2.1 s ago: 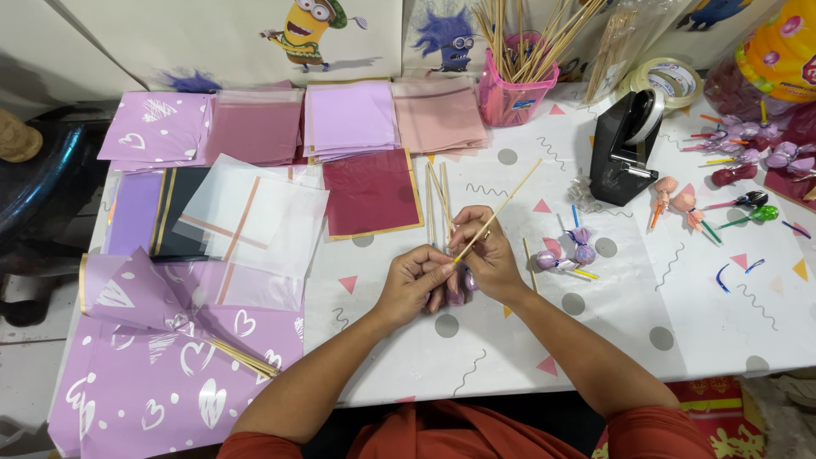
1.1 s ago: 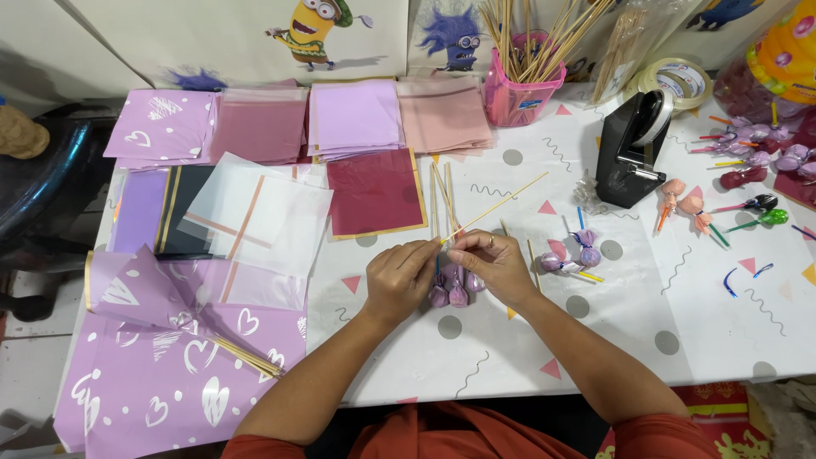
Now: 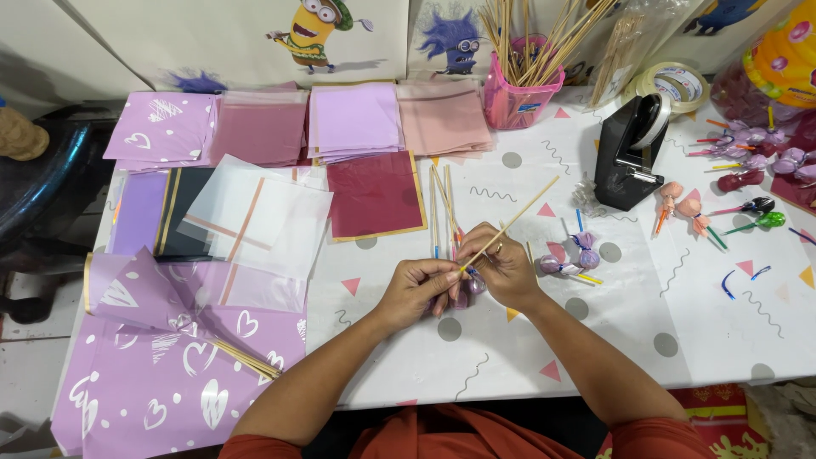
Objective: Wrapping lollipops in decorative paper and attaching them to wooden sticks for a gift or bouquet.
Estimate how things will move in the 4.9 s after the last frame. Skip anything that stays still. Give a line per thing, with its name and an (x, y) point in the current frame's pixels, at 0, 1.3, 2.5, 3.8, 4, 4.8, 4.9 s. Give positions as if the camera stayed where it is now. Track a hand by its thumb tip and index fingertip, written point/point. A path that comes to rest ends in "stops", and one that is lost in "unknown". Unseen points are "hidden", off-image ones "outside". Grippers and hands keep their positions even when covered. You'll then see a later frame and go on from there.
purple lollipop with yellow stem on a wooden skewer: (486, 247) (470, 233) (480, 233) (491, 235) (496, 235) (501, 225) (497, 220)
left hand: (455, 273)/(467, 273) (434, 254)/(439, 249) (461, 275)/(451, 256) (450, 271)/(455, 266) (440, 255)/(456, 259) (460, 278)/(462, 253) (461, 279)/(463, 254)
right hand: (465, 253)/(458, 257) (448, 264)/(458, 234) (469, 244)/(465, 247) (475, 238)/(477, 238) (477, 238)/(478, 247) (492, 221)/(488, 233) (494, 220)/(481, 224)

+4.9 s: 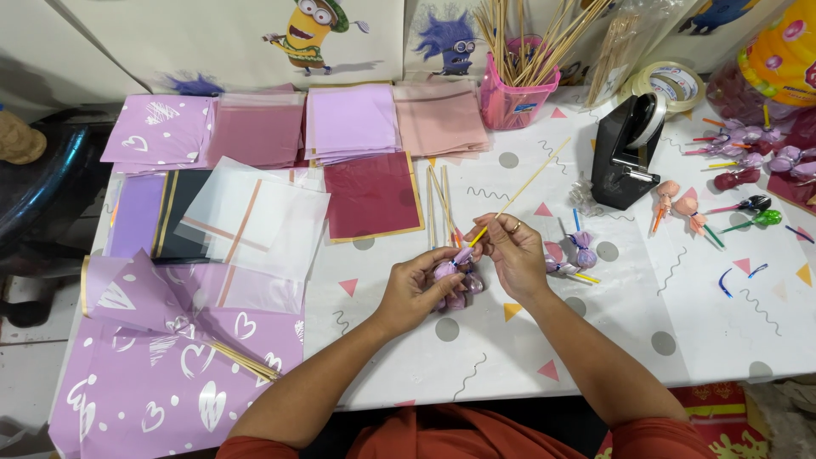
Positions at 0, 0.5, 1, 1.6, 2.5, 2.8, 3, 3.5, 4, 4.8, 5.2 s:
purple lollipop with yellow stem on a wooden skewer: (493, 219) (457, 246) (447, 245) (446, 237) stops
wooden skewer: hidden hidden (519, 264) (524, 269) (532, 275) (521, 260) (517, 245) (452, 270) (427, 274) (414, 279) (400, 286)
wooden skewer: (530, 269) (530, 269) (530, 269) hidden hidden (517, 259) (519, 250) (491, 284) (507, 263) (509, 254) (509, 254)
purple lollipop with blue stem: (581, 241) (581, 241) (581, 241) (581, 241) (581, 241) (581, 241) (581, 241) (581, 241) (581, 241) (579, 243) (541, 216)
purple lollipop with yellow stem: (562, 268) (562, 268) (562, 268) (562, 268) (562, 268) (562, 268) (562, 268) (562, 268) (562, 268) (560, 257) (536, 251)
left hand: (458, 279)/(460, 254) (458, 275)/(428, 218) (467, 331)/(444, 226) (463, 337)/(452, 231) (469, 313)/(454, 245) (469, 310)/(454, 243) (471, 304)/(457, 239) (428, 242)/(439, 256) (413, 238)/(412, 221) (406, 235)/(418, 229) (406, 234)/(417, 239)
right hand: (491, 219)/(478, 224) (452, 248)/(462, 225) (444, 253)/(445, 240) (462, 232)/(468, 216) (524, 266)/(521, 251) (509, 253)/(514, 238) (507, 236)/(516, 224) (466, 269)/(461, 250) (487, 235)/(493, 214) (568, 241)/(578, 239) (537, 219)/(543, 205)

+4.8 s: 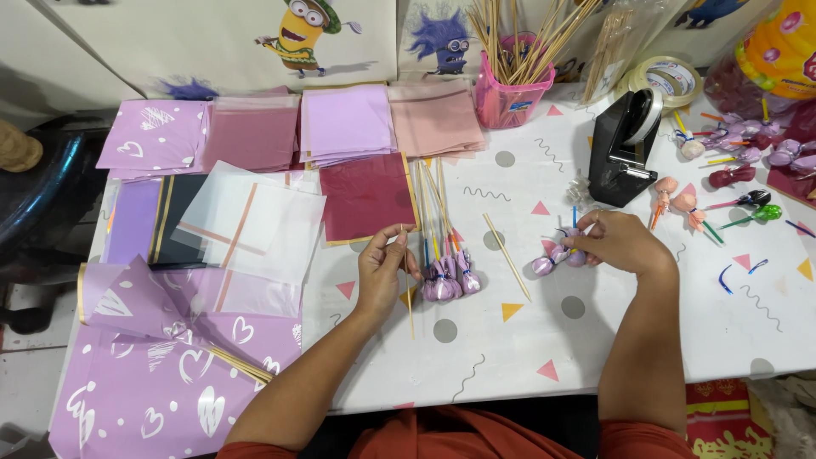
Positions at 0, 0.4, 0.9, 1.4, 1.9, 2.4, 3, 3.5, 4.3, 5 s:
wooden skewer: (409, 280) (396, 287) (409, 281) (426, 286) (450, 306) (451, 281) (534, 218) (532, 215) (522, 223) (510, 235)
purple lollipop with blue stem: (576, 241) (538, 214) (535, 214) (562, 188) (462, 248) (426, 234) (425, 244) (434, 254) (426, 262) (439, 263)
purple lollipop with yellow stem: (553, 258) (523, 250) stops
left hand: (402, 235)/(414, 229) (403, 234)/(414, 239) (397, 233)/(407, 231) (417, 240)/(420, 241) (445, 274)/(449, 277) (422, 245)/(429, 245) (434, 256)/(417, 257) (443, 269)/(423, 268) (440, 269)/(416, 260) (442, 266)/(449, 264)
right hand: (566, 239)/(576, 237) (535, 217)/(541, 203) (537, 214)/(546, 205) (548, 188)/(557, 175) (472, 244)/(462, 229) (450, 276)/(438, 276) (541, 215)/(517, 219) (522, 215)/(519, 211) (509, 223)/(506, 223) (488, 238)/(492, 243)

